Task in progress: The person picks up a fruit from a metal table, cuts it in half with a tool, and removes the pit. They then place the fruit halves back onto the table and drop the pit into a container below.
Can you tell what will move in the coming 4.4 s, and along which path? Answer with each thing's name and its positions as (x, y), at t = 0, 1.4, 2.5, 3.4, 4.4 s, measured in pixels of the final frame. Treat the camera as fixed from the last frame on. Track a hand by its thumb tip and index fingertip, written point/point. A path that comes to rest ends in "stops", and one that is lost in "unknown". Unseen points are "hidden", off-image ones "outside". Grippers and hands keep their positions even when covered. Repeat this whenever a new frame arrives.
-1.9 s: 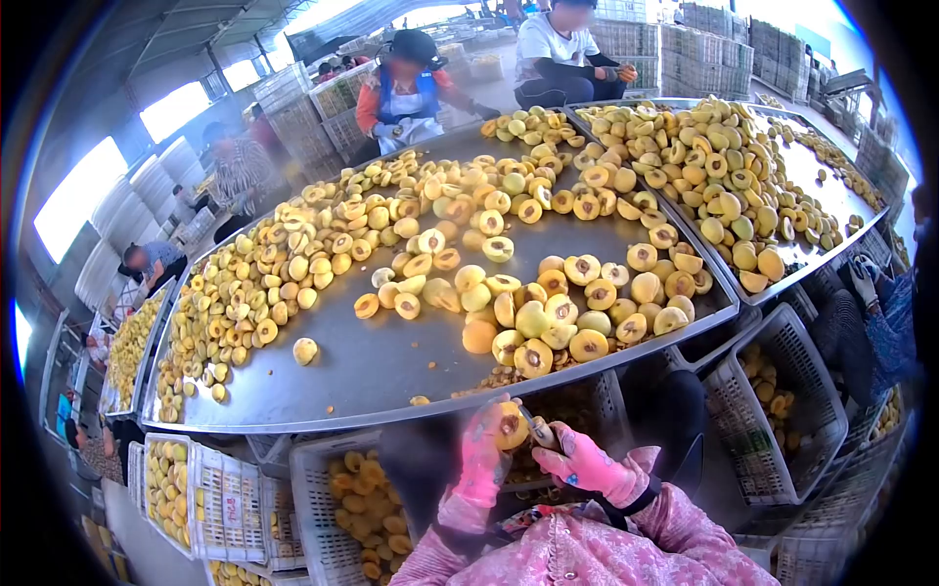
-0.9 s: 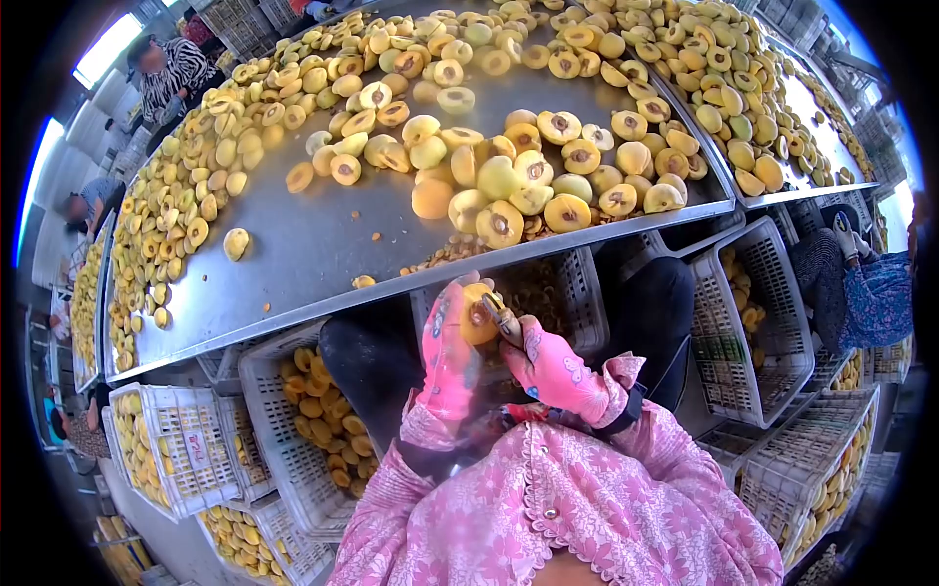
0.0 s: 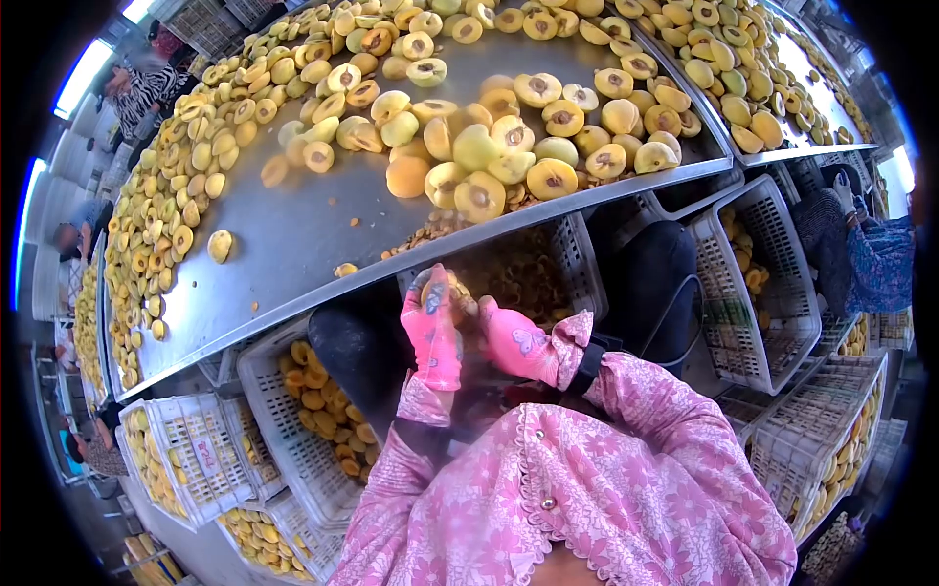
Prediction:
pitting tool with wooden handle: (472, 306) (469, 327) (494, 306) (517, 266) (516, 272)
orange-yellow peach half: (406, 176) (406, 176) (414, 173) (475, 270) (479, 290)
left hand: (440, 272)/(439, 270) (455, 283)/(464, 280) (417, 188)/(415, 146) (457, 264)/(472, 238) (468, 273)/(474, 258)
right hand: (482, 305)/(479, 339) (474, 359)/(486, 361) (494, 333)/(487, 327) (501, 296)/(497, 282) (498, 302)/(499, 296)

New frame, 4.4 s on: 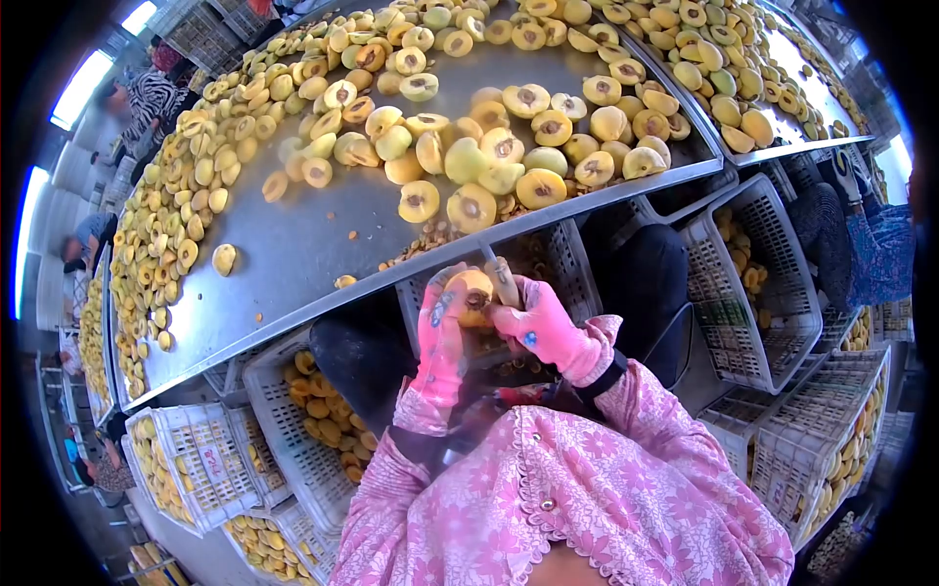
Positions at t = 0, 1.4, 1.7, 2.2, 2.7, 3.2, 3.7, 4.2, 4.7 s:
pitting tool with wooden handle: (503, 280) (485, 315) (481, 317) (477, 318) (476, 329) (499, 327) (505, 280) (492, 313) (498, 303)
orange-yellow peach half: (469, 297) (462, 300) (462, 298) (459, 302) (461, 308) (466, 304) (476, 312) (273, 383) hidden
yellow peach half: (418, 201) (418, 201) (418, 201) (418, 201) (418, 201) (418, 201) (418, 201) (418, 201) (435, 188)
left hand: (458, 282)/(464, 267) (451, 285)/(447, 272) (450, 282)/(447, 271) (458, 283)/(452, 276) (462, 289)/(460, 283) (440, 276)/(463, 275) (448, 288)/(464, 285) (257, 350)/(244, 350) (445, 205)/(425, 178)
right hand: (486, 308)/(488, 303) (487, 341)/(497, 328) (491, 339)/(496, 326) (480, 349)/(486, 337) (478, 359)/(483, 358) (505, 355)/(501, 353) (491, 311)/(506, 289) (499, 338)/(505, 328) (502, 330)/(503, 317)

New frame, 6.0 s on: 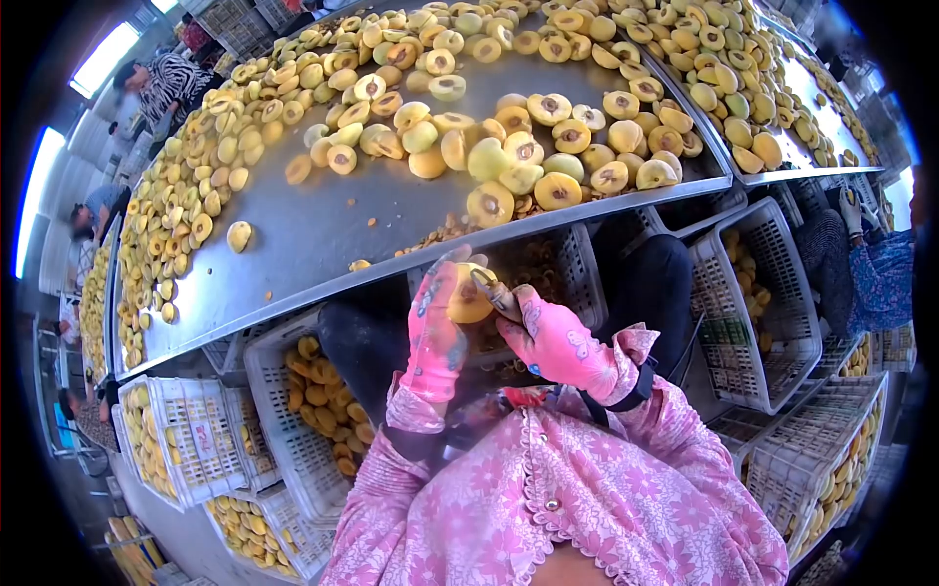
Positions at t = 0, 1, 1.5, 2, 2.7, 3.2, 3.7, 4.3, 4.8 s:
pitting tool with wooden handle: (500, 297) (495, 319) (487, 314) (507, 324) (532, 299) (534, 267) (524, 287) (518, 296) (516, 308)
yellow peach half: (468, 293) (475, 296) (475, 288) (360, 308) hidden hidden hidden hidden hidden
yellow peach half: (490, 204) (490, 204) (490, 204) (490, 204) (503, 200) (488, 230) (490, 265) (499, 278) (500, 290)
left hand: (441, 266)/(463, 251) (487, 281)/(486, 278) (474, 264)/(479, 262) (354, 280)/(350, 278) (513, 206)/(489, 175) (490, 221)/(480, 209) (483, 250)/(485, 239) (483, 249)/(493, 246) (501, 262)/(501, 263)
right hand: (505, 324)/(517, 310) (508, 348)/(510, 332) (487, 343)/(494, 346) (513, 349)/(515, 341) (531, 327)/(536, 321) (529, 293)/(526, 287) (517, 316)/(524, 306) (515, 320)/(523, 309) (523, 322)/(527, 327)

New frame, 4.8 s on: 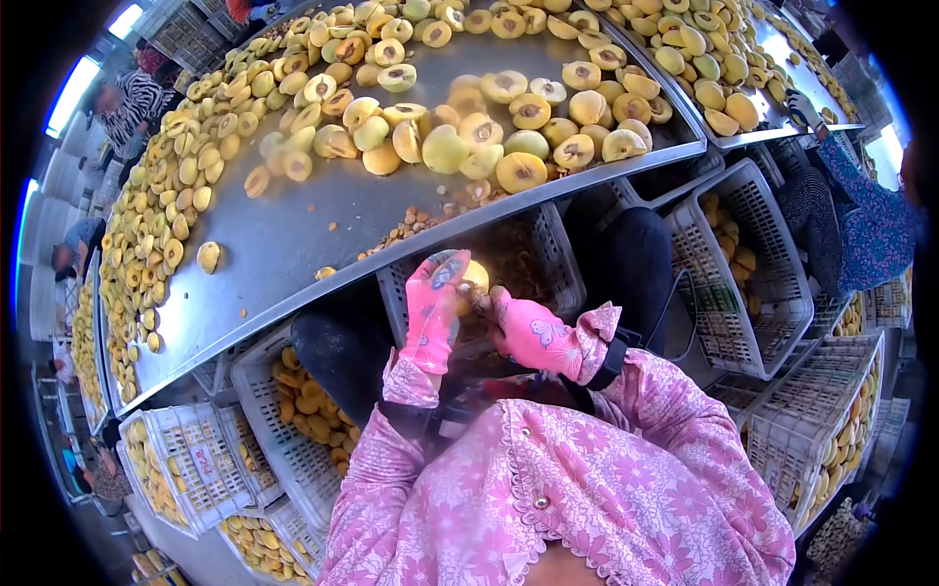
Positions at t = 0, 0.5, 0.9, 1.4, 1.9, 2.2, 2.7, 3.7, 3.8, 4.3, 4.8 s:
pitting tool with wooden handle: (483, 302) (475, 299) (469, 302) (482, 302) (477, 319) (475, 325) (470, 272) (485, 242) (481, 243) (472, 287) (474, 298)
yellow peach half: (465, 284) (462, 275) (460, 278) (411, 285) hidden hidden hidden hidden hidden hidden hidden
yellow peach half: (408, 141) (408, 141) (408, 141) (408, 141) (408, 141) (412, 131) (403, 224) (472, 287) (467, 287) (452, 299) (442, 296)
left hand: (461, 256)/(463, 257) (449, 250)/(455, 247) (446, 254)/(455, 250) (380, 265)/(404, 258) (281, 253)/(276, 254) (424, 128)/(397, 124) (395, 230)/(393, 202) (455, 286)/(465, 265) (449, 280)/(458, 258) (425, 270)/(445, 264) (406, 270)/(434, 260)
right hand: (492, 317)/(497, 321) (474, 330)/(483, 334) (465, 331)/(482, 337) (481, 332)/(485, 338) (486, 360)/(486, 351) (488, 347)/(487, 340) (471, 308)/(474, 290) (485, 272)/(475, 249) (484, 276)/(474, 255) (466, 314)/(468, 293) (478, 326)/(491, 309)

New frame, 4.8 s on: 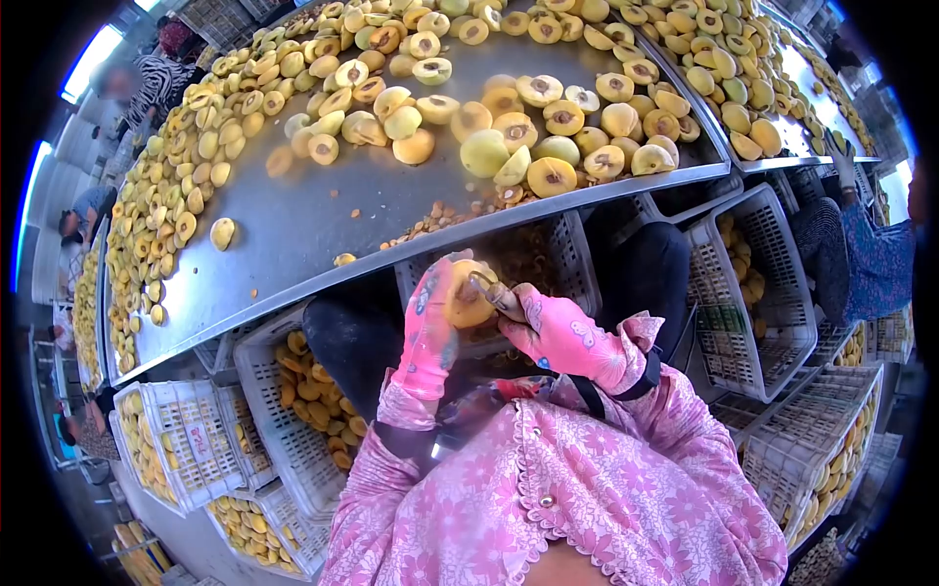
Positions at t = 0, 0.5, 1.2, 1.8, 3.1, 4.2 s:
pitting tool with wooden handle: (502, 297) (502, 303) (496, 310) (488, 312) (469, 316) (496, 301)
yellow peach half: (468, 293) (473, 299) (471, 304) (466, 298) (453, 292) (300, 337)
left hand: (437, 263)/(464, 256) (446, 267)/(473, 263) (466, 288)/(467, 276) (473, 283)/(464, 276) (447, 274)/(446, 263) (264, 321)/(293, 310)
right hand: (504, 325)/(518, 310) (507, 333)/(513, 316) (514, 334)/(519, 316) (502, 339)/(506, 323) (464, 341)/(484, 344) (491, 329)/(497, 327)

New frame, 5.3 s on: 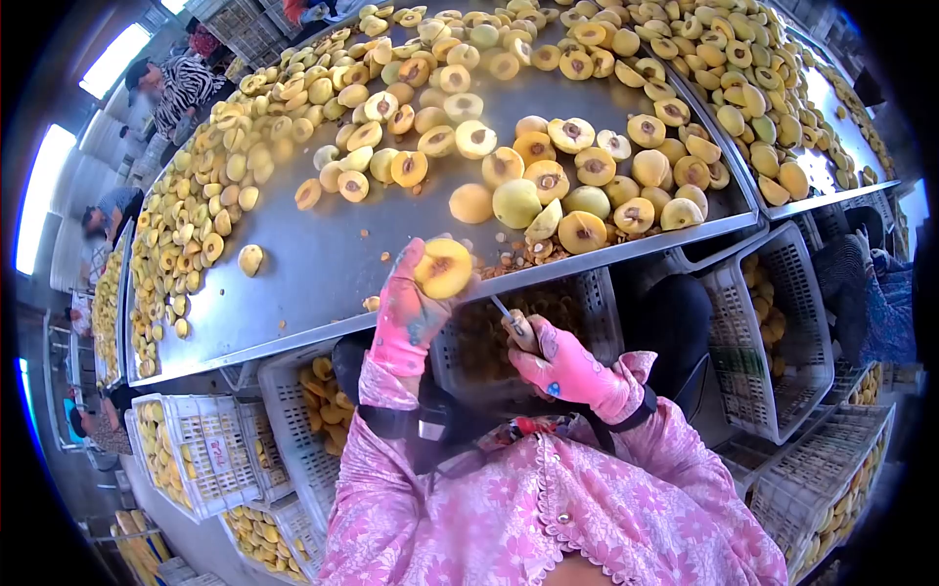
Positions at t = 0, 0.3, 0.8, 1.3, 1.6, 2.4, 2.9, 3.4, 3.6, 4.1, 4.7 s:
pitting tool with wooden handle: (519, 328) (516, 329) (520, 342) (516, 354) (517, 383) (523, 368) (523, 347) (519, 348) (517, 347) (520, 366) (511, 373)
yellow peach half: (443, 268) (482, 313) (500, 324) (512, 322) (470, 326) hidden hidden hidden hidden hidden hidden
orange-yellow peach half: (471, 204) (471, 204) (471, 204) (471, 204) (471, 204) (480, 188) (469, 330) (491, 368) (493, 362) stops
left hand: (411, 245)/(445, 238) (447, 286)/(476, 270) (473, 299)/(493, 286) (496, 296)/(507, 288) (448, 298)/(462, 287) (485, 202)/(473, 174) (426, 274)/(488, 290) (452, 307)/(496, 314) (456, 309)/(492, 312) (486, 316)/(500, 317) (489, 324)/(488, 306)
right hand: (515, 358)/(522, 341) (513, 359)/(518, 338) (519, 365)/(525, 358) (515, 385)/(519, 384) (527, 412)/(529, 416) (531, 394)/(536, 387) (524, 378)/(529, 363) (524, 374)/(530, 360) (529, 379)/(528, 368) (525, 393)/(533, 375) (510, 404)/(519, 406)

